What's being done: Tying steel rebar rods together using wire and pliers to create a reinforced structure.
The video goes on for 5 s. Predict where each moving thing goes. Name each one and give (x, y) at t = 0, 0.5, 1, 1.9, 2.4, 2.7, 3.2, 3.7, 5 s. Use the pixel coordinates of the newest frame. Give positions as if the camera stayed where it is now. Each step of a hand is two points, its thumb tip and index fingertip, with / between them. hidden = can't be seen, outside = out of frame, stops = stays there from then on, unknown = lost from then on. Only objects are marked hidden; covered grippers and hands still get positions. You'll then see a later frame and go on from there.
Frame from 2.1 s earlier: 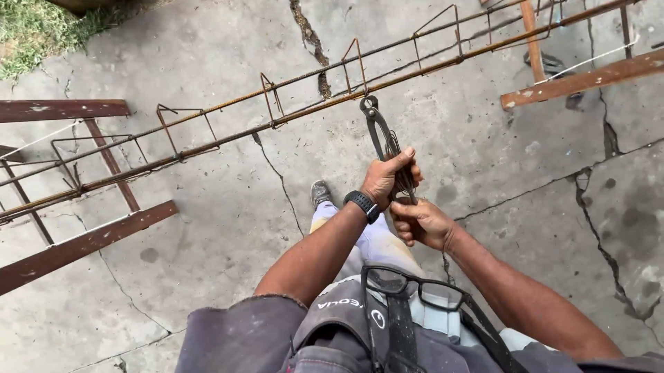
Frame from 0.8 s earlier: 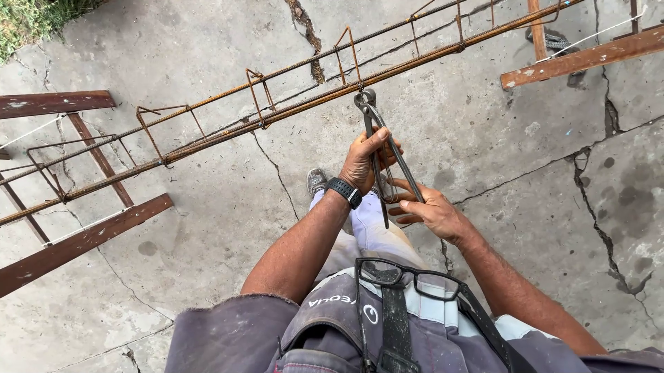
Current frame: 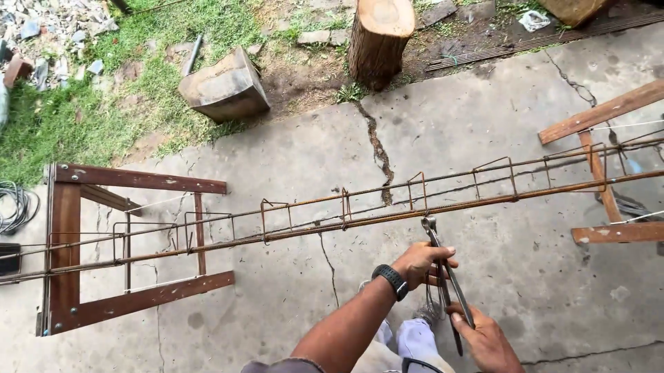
coil of tie wire: (433, 290) (434, 291) (434, 271) (459, 294) (451, 290) (474, 300) (465, 300) (454, 294) (439, 305)
left hand: (454, 249)/(449, 255) (453, 247)/(451, 255) (458, 267)/(422, 250) (471, 249)/(463, 271) (458, 246)/(460, 268) (491, 261)/(464, 261) (479, 274)/(463, 276) (468, 276)/(465, 279) (442, 258)/(442, 270)
right hand: (455, 315)/(446, 312) (449, 311)/(458, 328) (456, 318)/(459, 331) (453, 328)/(464, 320) (448, 329)/(453, 327) (469, 326)/(467, 331) (459, 330)/(471, 332) (437, 341)/(457, 336) (457, 328)/(473, 332)

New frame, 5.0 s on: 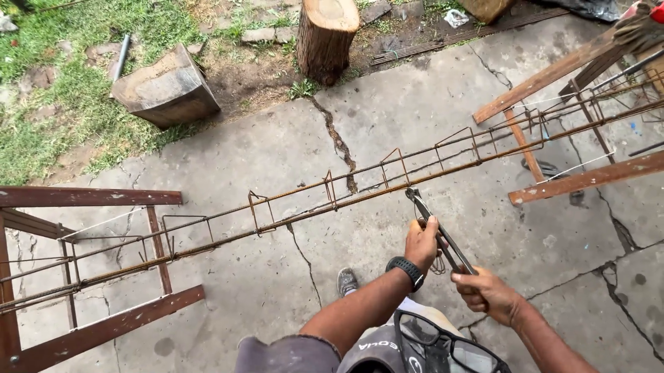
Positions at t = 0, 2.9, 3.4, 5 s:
steel end-cutting pliers: (440, 234) (522, 232) (473, 220) (529, 205)
coil of tie wire: (435, 259) (421, 226) (436, 244) (439, 230)
left hand: (431, 216)/(431, 228) (429, 230)/(434, 230) (438, 229)/(444, 255) (435, 240)/(423, 255)
right hand: (451, 277)/(464, 278) (492, 223)/(490, 237) (452, 219)/(450, 229) (526, 179)/(508, 195)

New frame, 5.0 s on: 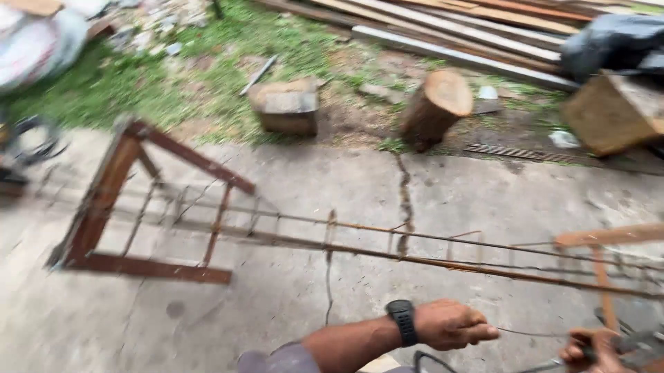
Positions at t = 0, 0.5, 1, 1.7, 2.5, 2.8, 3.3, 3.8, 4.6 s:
steel end-cutting pliers: (602, 354) (598, 351) (595, 348) (603, 366) outside outside outside (655, 342) (632, 307)
coil of tie wire: (493, 331) (486, 351) (498, 363) (488, 366) outside outside outside (579, 336) (577, 340)
left hand: (498, 334)/(475, 344) (489, 349)/outside (481, 365)/outside (477, 368)/outside outside outside outside (578, 347)/(574, 347) (582, 347)/(574, 346)

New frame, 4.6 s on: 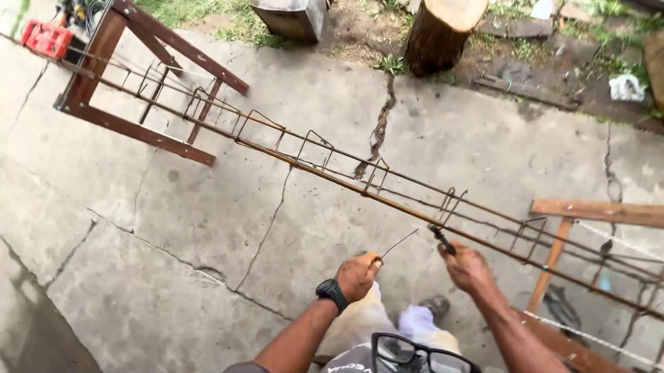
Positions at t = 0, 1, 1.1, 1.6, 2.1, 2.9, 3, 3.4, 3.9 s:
steel end-cutting pliers: (446, 245) (448, 260) (450, 265) (461, 287) (388, 183) (446, 256) (454, 260) (461, 274) (470, 302)
coil of tie wire: (381, 258) (395, 248) (396, 249) (388, 263) (325, 236) (383, 261) (395, 265) (402, 278) (416, 299)
left hand: (378, 263)/(379, 262) (391, 256)/(392, 255) (391, 256)/(392, 256) (387, 261)/(389, 266) (334, 160)/(344, 172) (380, 268)/(390, 272) (392, 274)/(400, 279) (399, 284)/(405, 293) (407, 301)/(418, 304)
right hand: (438, 249)/(444, 260) (442, 266)/(449, 277) (445, 272)/(451, 283) (457, 293)/(454, 297) (403, 130)/(388, 113) (423, 243)/(416, 240) (432, 240)/(425, 240) (446, 249)/(438, 260) (449, 273)/(440, 285)

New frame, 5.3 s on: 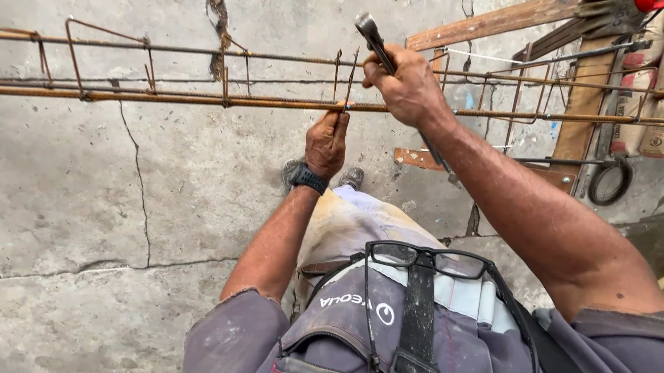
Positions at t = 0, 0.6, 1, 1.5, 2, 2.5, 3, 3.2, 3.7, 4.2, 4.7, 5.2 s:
steel end-cutting pliers: (399, 88) (373, 99) (376, 97) (397, 104) (588, 76) (517, 104) (486, 115) stops
coil of tie wire: (340, 116) (292, 161) (297, 160) (338, 119) (296, 169) (294, 172) (340, 115) (298, 164) (344, 114) (268, 169) (272, 171) (283, 179)
left hand: (344, 114)/(348, 112) (350, 112)/(353, 123) (351, 111)/(355, 122) (348, 112)/(355, 115) (347, 113)/(353, 118) (348, 111)/(348, 127) (347, 111)/(352, 119) (348, 109)/(351, 122) (346, 116)/(350, 110) (351, 117)/(343, 118) (349, 104)/(338, 117) (345, 110)/(344, 113)
right hand: (372, 65)/(369, 68) (349, 98)/(362, 106) (351, 88)/(362, 103) (367, 74)/(366, 85) (584, 36)/(567, 55) (512, 89)/(521, 85) (351, 57)/(357, 57) (355, 42)/(366, 54) (353, 113)/(368, 139) (366, 120)/(365, 121) (369, 91)/(376, 96) (360, 86)/(356, 89)

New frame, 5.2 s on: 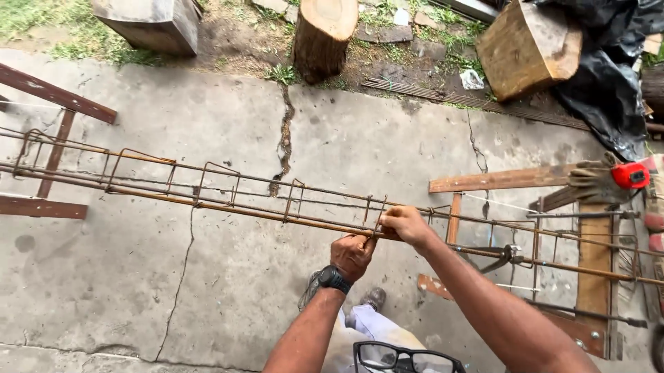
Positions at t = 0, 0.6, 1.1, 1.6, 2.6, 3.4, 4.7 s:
steel end-cutting pliers: (490, 257) (490, 257) (490, 257) (490, 257) (506, 262) (381, 271) (376, 313)
coil of tie wire: (311, 290) (310, 299) (335, 332) (337, 349) (315, 297) (311, 294) (355, 271)
left hand: (369, 241)/(368, 243) (371, 241)/(361, 251) (366, 255)/(367, 248) (360, 258)/(357, 250) (362, 266)/(356, 266) (376, 256)/(366, 254) (365, 275)/(362, 280)
right hand: (382, 224)/(379, 226) (377, 237)/(380, 233) (365, 243)/(383, 252) (364, 240)/(379, 250) (507, 264)/(516, 263) (366, 268)/(359, 269) (374, 317)/(373, 306)

